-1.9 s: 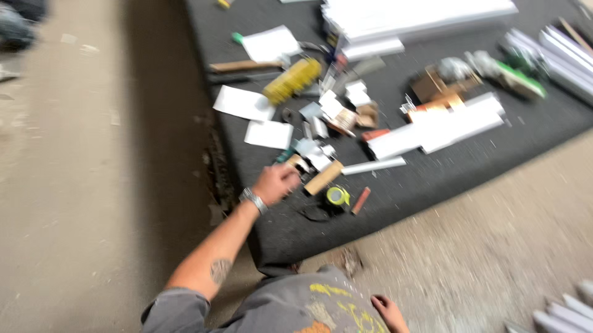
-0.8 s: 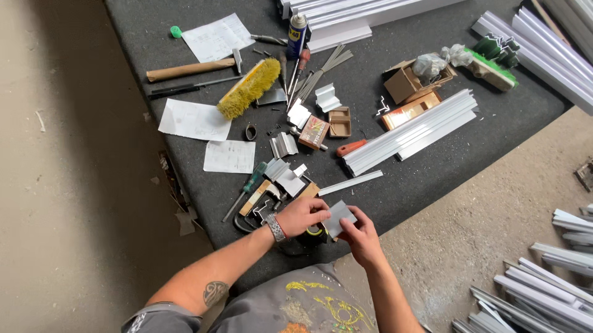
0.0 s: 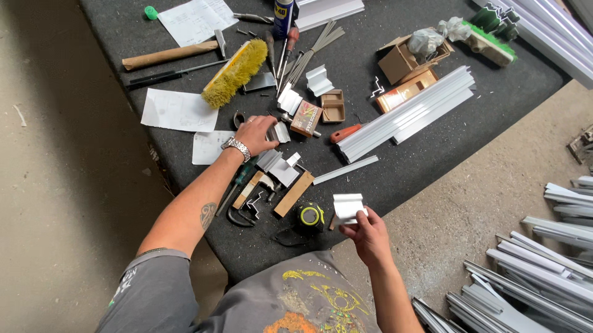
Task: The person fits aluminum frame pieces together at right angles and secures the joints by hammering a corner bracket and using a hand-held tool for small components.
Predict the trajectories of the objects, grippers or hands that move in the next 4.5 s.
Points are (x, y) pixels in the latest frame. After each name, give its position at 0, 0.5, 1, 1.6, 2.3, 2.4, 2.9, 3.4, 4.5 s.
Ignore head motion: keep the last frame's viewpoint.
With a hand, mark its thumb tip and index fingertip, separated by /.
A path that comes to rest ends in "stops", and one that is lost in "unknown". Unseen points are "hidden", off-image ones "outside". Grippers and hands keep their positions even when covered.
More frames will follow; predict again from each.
aluminum corner bracket: (348, 207) (347, 204) (371, 132) (344, 153) (346, 207) (343, 213) (339, 270) (198, 310) outside
aluminum corner bracket: (319, 80) (319, 80) (335, 85) (352, 145) (344, 194) (340, 200) (336, 252) (197, 286) hidden
aluminum corner bracket: (289, 99) (289, 99) (297, 101) (303, 103) (258, 178) (261, 182) (231, 223) outside hidden
aluminum corner bracket: (269, 160) (269, 160) (269, 160) (269, 160) (269, 160) (277, 162) (251, 201) (103, 317) outside
left hand: (278, 144)/(276, 125) (307, 97)/(300, 85) (329, 96)/(321, 94) (306, 110)/(295, 96) (285, 155)/(267, 172) (289, 163)/(269, 166) (255, 191)/(252, 209) (95, 314)/(120, 317) outside
right hand: (358, 210)/(354, 209) (351, 209)/(350, 197) (353, 148)/(376, 134) (347, 158)/(357, 144) (357, 192)/(349, 189) (354, 198)/(345, 193) (352, 241)/(338, 232) (220, 265)/(210, 263) outside

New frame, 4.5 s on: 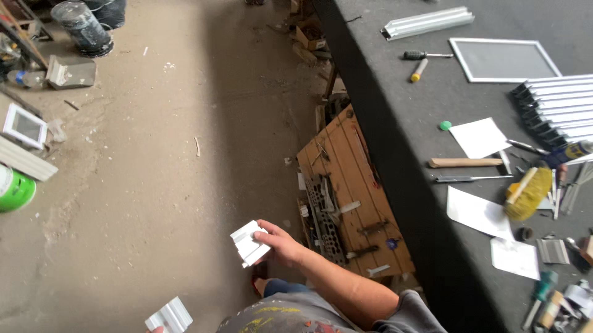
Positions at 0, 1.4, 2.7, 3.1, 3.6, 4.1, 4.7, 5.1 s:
aluminum corner bracket: (250, 243) (293, 2) (394, 7) outside outside outside outside outside
aluminum corner bracket: hidden hidden (385, 2) outside stops
aluminum corner bracket: (170, 316) (277, 16) (368, 14) stops
left hand: (169, 293)/(167, 292) (277, 5)/(269, 6) outside outside outside outside outside outside
right hand: (254, 233)/(249, 229) outside/(298, 1) (387, 1)/(397, 16) outside outside outside outside outside

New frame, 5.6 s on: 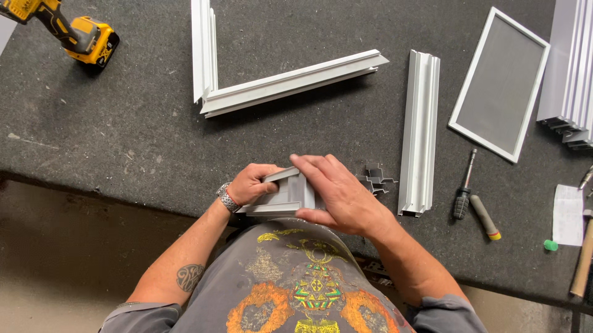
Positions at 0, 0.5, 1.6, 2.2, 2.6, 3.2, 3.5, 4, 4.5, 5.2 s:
aluminum corner bracket: (301, 190) (316, 187) (320, 139) (340, 144) (321, 195) (312, 146) (295, 115) (375, 82) (452, 110) (384, 108)
short mitered aluminum frame piece: (278, 193) (288, 191) (272, 183) (273, 176) (257, 207) (263, 181) (255, 163) (353, 141) (429, 182) (396, 183)
long mitered aluminum frame piece: (294, 83) (294, 83) (294, 83) (294, 83) (294, 83) (294, 83) (294, 83) (294, 80) (287, 109) (263, 142)
left hand: (281, 188)/(290, 175) (288, 185)/(297, 171) (297, 168)/(302, 175) (289, 165)/(291, 175) (277, 189)/(280, 201) (279, 178)/(283, 161) (264, 149)/(267, 136) (296, 85)/(287, 60) (281, 133)/(290, 97) (296, 172)/(301, 138)
right hand: (294, 218)/(292, 155) (301, 240)/(307, 149) (302, 165)/(319, 120) (325, 161)/(327, 125) (313, 211)/(304, 180) (368, 153)/(386, 134) (391, 138)/(415, 126) (367, 129)/(370, 117) (453, 158)/(425, 155) (415, 186)/(408, 170)

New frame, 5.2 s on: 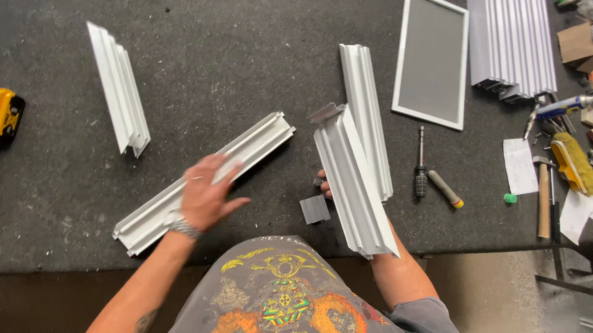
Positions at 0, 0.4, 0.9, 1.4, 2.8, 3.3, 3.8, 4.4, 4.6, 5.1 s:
aluminum corner bracket: (325, 113) (286, 155) (306, 150) (327, 144) (284, 131) (288, 135) (286, 134) (277, 139) stops
short mitered aluminum frame piece: (354, 183) (355, 203) (406, 137) (405, 135) (310, 106) (317, 112) (322, 99) (314, 100) stops
long mitered aluminum frame piece: (204, 183) (205, 182) (205, 182) (206, 177) (195, 182) (194, 181) (191, 184) (187, 191) stops
left hand: (251, 201)/(246, 166) (332, 219)/(372, 196) (390, 191)/(372, 125) (265, 168)/(256, 129) (251, 179)/(251, 141) stops
right hand: (371, 183)/(363, 168) (358, 209)/(358, 187) (360, 196)/(374, 163) (355, 161)/(375, 138) (293, 139)/(302, 126) (293, 140)/(299, 133) (298, 134)/(311, 114) (298, 123)/(308, 109) stops

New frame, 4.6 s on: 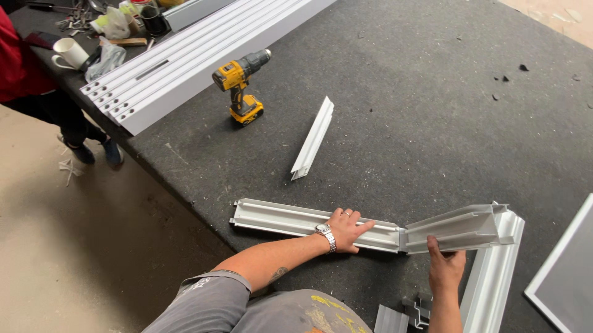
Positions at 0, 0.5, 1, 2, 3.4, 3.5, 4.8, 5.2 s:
aluminum corner bracket: (403, 240) (404, 241) (408, 245) hidden (493, 90) (502, 113) (520, 167) (527, 203)
short mitered aluminum frame piece: (456, 229) (456, 229) (449, 233) (435, 226) (495, 226) (499, 250) (550, 214) (582, 264)
long mitered aluminum frame piece: (315, 226) (315, 225) (318, 212) (318, 210) (392, 164) (388, 179) (429, 243) (487, 237)
left hand: (357, 253)/(372, 223) (357, 250)/(374, 223) (352, 241)/(378, 220) (364, 247)/(388, 222) (439, 135)/(420, 112) (438, 149)/(428, 128) (506, 214)/(543, 143) (472, 259)/(514, 171)
right hand: (431, 239)/(445, 234) (431, 236)/(446, 237) (416, 239)/(435, 239) (406, 244)/(417, 243) (554, 188)/(513, 146) (514, 210)/(516, 172) (514, 274)/outside (529, 290)/outside

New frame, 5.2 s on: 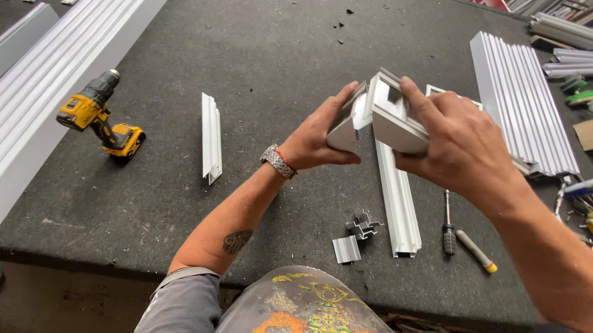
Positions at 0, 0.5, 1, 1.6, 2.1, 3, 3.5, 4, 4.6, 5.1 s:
aluminum corner bracket: (369, 102) (350, 96) (344, 92) hidden hidden hidden hidden hidden hidden hidden
short mitered aluminum frame piece: (412, 125) (399, 120) (399, 118) (418, 134) (308, 131) (94, 44) (123, 8) outside (370, 125) (371, 147)
long mitered aluminum frame piece: (341, 132) (326, 125) (317, 127) (298, 123) (268, 112) (250, 102) (250, 116) (312, 64) (275, 197) (275, 201)
left hand: (359, 161)/(352, 83) (349, 137)/(335, 76) (332, 137)/(322, 121) (314, 94)/(284, 60) (306, 94)/(255, 37) (203, 62)/(195, 29) (279, 54)/(252, 25) (321, 70)/(321, 48) (361, 205)/(348, 183) (362, 225)/(345, 197)
right hand: (398, 161)/(406, 80) (370, 157)/(378, 61) (362, 156)/(369, 58) (325, 97)/(349, 58) (306, 25)/(321, 38) (228, 75)/outside (233, 47)/outside (293, 57)/outside (359, 182)/(373, 162) (359, 200)/(378, 176)

